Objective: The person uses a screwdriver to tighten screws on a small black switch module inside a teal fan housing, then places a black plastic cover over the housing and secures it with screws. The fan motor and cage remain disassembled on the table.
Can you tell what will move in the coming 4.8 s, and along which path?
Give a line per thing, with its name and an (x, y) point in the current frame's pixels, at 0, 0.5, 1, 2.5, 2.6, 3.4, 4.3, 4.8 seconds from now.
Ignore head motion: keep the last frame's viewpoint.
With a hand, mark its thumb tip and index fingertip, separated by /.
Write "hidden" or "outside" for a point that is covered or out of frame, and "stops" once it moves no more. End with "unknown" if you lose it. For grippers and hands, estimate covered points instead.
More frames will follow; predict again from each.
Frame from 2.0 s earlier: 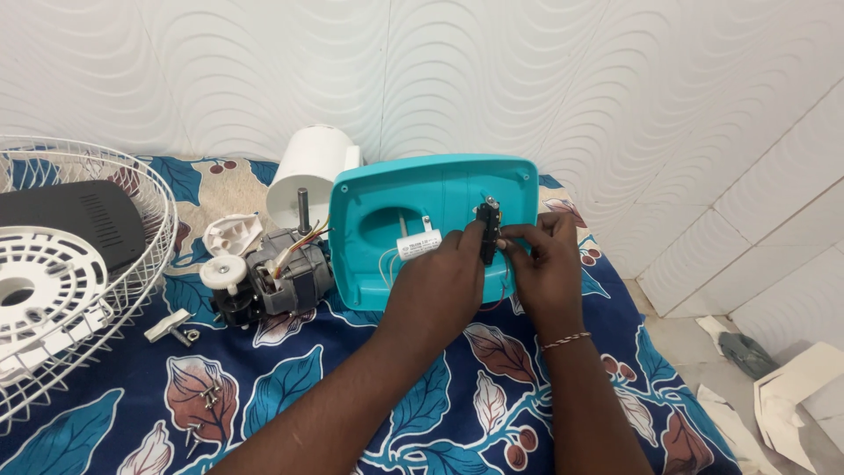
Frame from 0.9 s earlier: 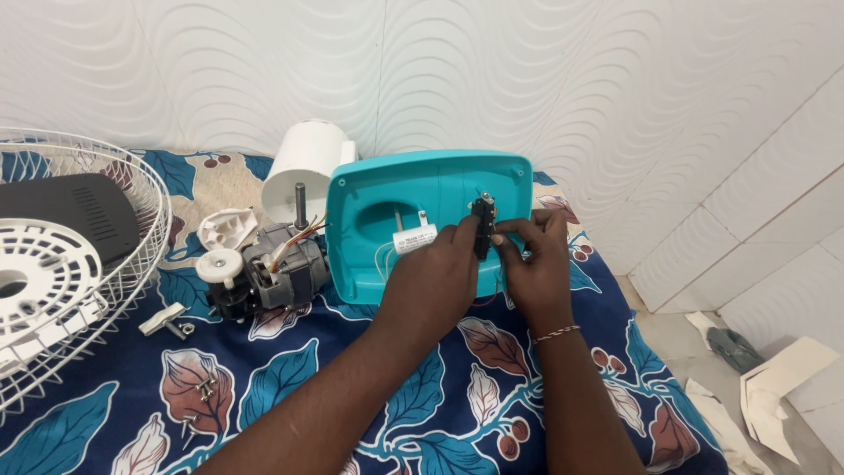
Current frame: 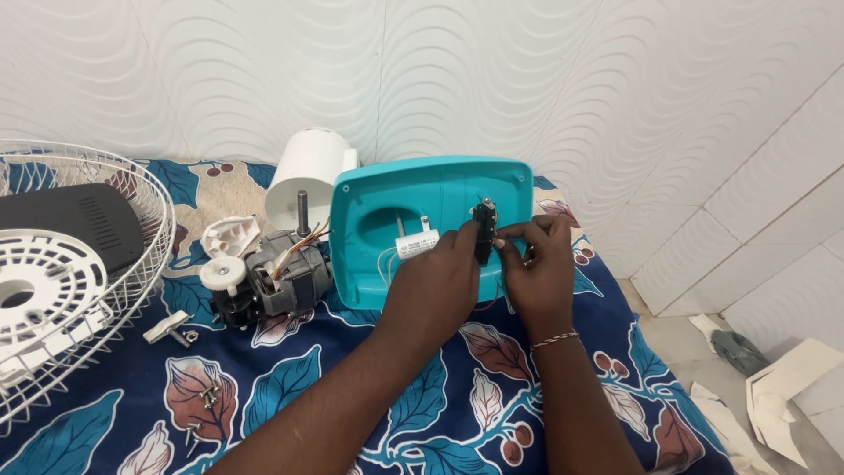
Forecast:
left hand: (475, 258)/(470, 226) (475, 258)/(469, 228) (483, 256)/(489, 229) (490, 249)/(467, 244) stops

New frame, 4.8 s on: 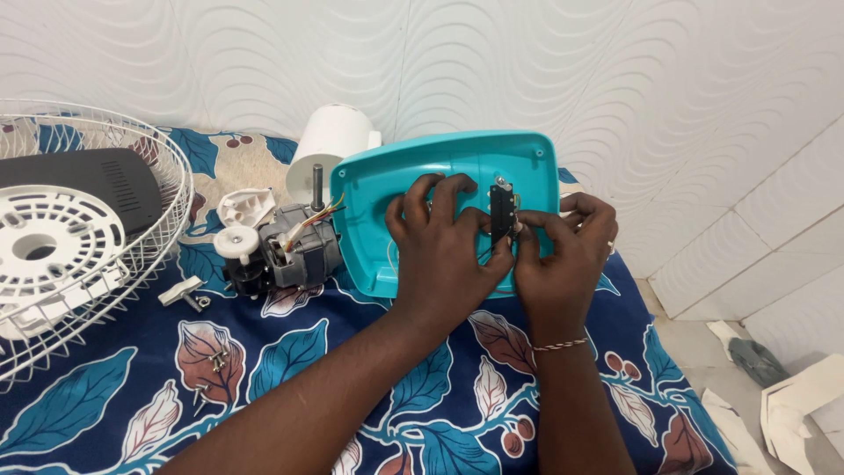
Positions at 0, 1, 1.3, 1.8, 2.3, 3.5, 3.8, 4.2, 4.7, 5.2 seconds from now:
left hand: (503, 241)/(482, 234) (502, 239)/(480, 227) (508, 238)/(478, 217) (501, 240)/(517, 221) (507, 244)/(525, 225) (512, 230)/(495, 230) (510, 226)/(493, 217) (520, 247)/(525, 231) (510, 247)/(511, 235) (519, 252)/(496, 215)
right hand: (521, 232)/(520, 220) (527, 226)/(526, 220) (519, 228)/(518, 222) (522, 232)/(527, 224) (522, 236)/(529, 224) (514, 242)/(521, 236) (517, 246)/(526, 238) (528, 242)/(531, 239) (515, 255)/(526, 243) (526, 251)/(533, 244)

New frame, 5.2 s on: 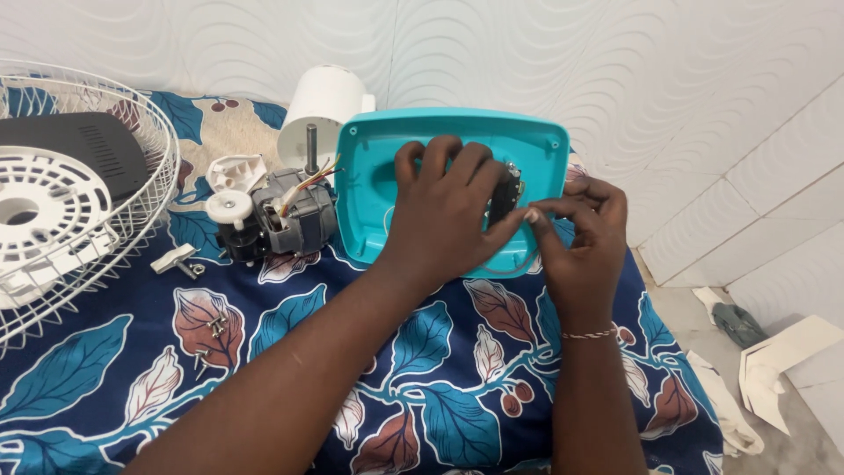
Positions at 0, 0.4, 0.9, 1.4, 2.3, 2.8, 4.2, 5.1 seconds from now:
left hand: (522, 215)/(500, 176) (511, 216)/(496, 179) (507, 205)/(502, 161) (501, 196)/(497, 148) (497, 199)/(488, 157) stops
right hand: (528, 215)/(536, 208) (526, 232)/(534, 229) (529, 229)/(535, 229) (519, 235)/(527, 232) (512, 238)/(521, 238) (514, 237)/(522, 238) (512, 236)/(521, 218) (523, 236)/(520, 223)

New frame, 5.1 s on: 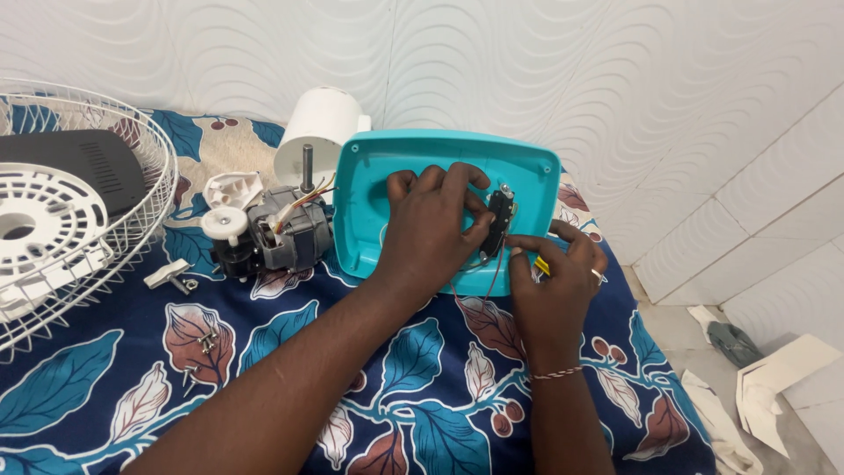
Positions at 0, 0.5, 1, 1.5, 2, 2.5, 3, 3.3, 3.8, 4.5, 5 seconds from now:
left hand: (490, 220)/(481, 186) (489, 222)/(489, 195) (455, 180)/(456, 164) (407, 344)/(378, 339) (424, 299)/(429, 268) (410, 291)/(411, 283) (414, 291)/(413, 283) (415, 292)/(414, 285) (415, 297)/(410, 291) (411, 305)/(407, 301) (391, 305)/(376, 307)
right hand: (514, 256)/(511, 243) (551, 250)/(536, 240) (542, 257)/(526, 249) (531, 259)/(518, 255) (530, 262)/(517, 260) (527, 265)/(513, 264) (479, 328)/(493, 316) (441, 322)/(448, 308) (448, 295)/(438, 270) (440, 301)/(441, 290) (403, 322)/(422, 334)

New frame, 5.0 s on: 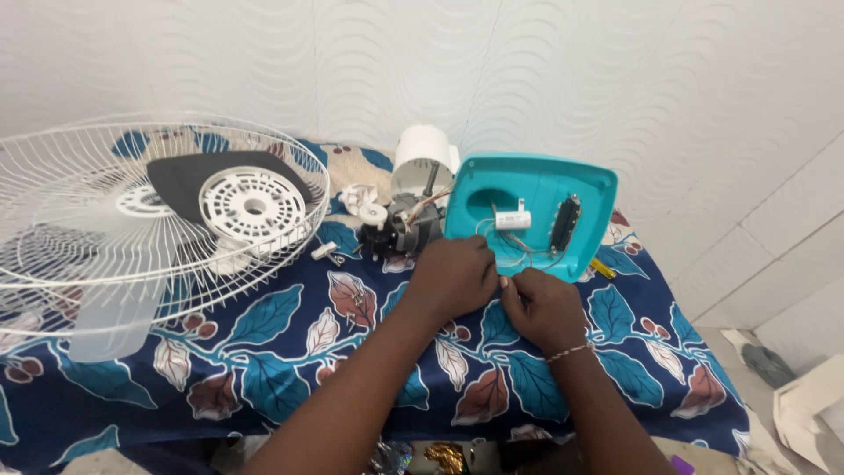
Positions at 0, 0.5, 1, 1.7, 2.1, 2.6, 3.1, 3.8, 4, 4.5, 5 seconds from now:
black vented plastic cover: (220, 175) (220, 175) (220, 175) (220, 175) (219, 170) (235, 164) (232, 172) (220, 144) (219, 133) (207, 74) (380, 41)
white round slotted plastic disc: (252, 205) (252, 205) (252, 205) (252, 205) (252, 205) (252, 205) (262, 198) (281, 177) (256, 155) (250, 167) (250, 167)
left hand: (496, 266)/(483, 269) (361, 286)/(361, 276) (350, 275)/(351, 255) (196, 205)/(168, 178) (208, 244)/(202, 220) (213, 215)/(196, 201) (189, 160)/(178, 177) (186, 114)/(187, 124) (180, 88)/(173, 101) (198, 38)/(174, 31) outside
right hand: (503, 279)/(514, 290) (500, 280)/(512, 295) (495, 277)/(507, 290) (497, 276)/(507, 286) (497, 274)/(505, 282) (499, 275)/(506, 281) (499, 276)/(506, 284) (501, 275)/(508, 283) (499, 276)/(508, 285) (475, 267)/(470, 252) (516, 132)/(583, 74)

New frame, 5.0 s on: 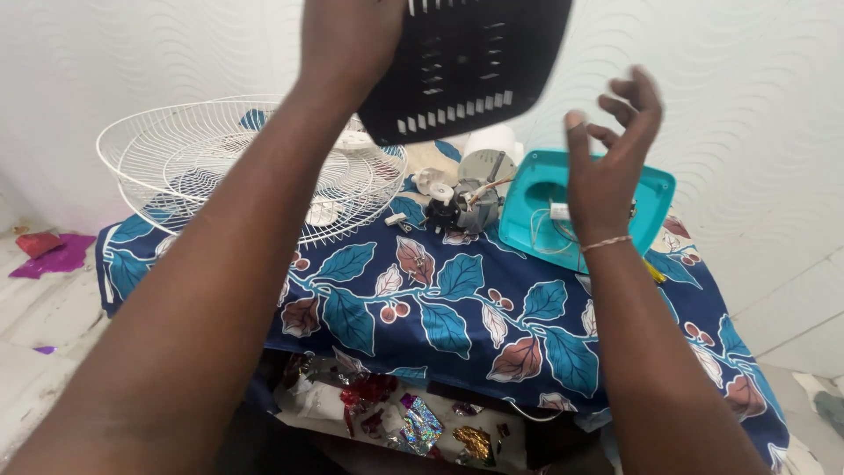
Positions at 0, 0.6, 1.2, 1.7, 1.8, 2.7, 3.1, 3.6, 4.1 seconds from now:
teal fan base housing: (584, 214) (584, 214) (584, 214) (584, 214) (584, 214) (584, 214) (584, 214) (584, 214) (541, 182)
black vented plastic cover: (464, 50) (525, 218) (534, 216) (674, 263) (700, 269) (588, 249) (555, 195) (622, 231) (604, 236)
left hand: outside (494, 159)/(479, 168) (468, 204)/(469, 200) (508, 233)/(497, 236) (499, 234)/(491, 231) (571, 231)/(558, 216) (493, 191)/(500, 192) (518, 250)/(517, 229) (490, 228)/(492, 194)
right hand: (571, 119)/(635, 73) (590, 157)/(591, 142) (617, 236)/(604, 237) (754, 309)/(733, 291) (770, 321)/(751, 302) (677, 189)/(670, 187) (633, 233)/(660, 223) (702, 257)/(687, 243) (681, 222)/(678, 211)

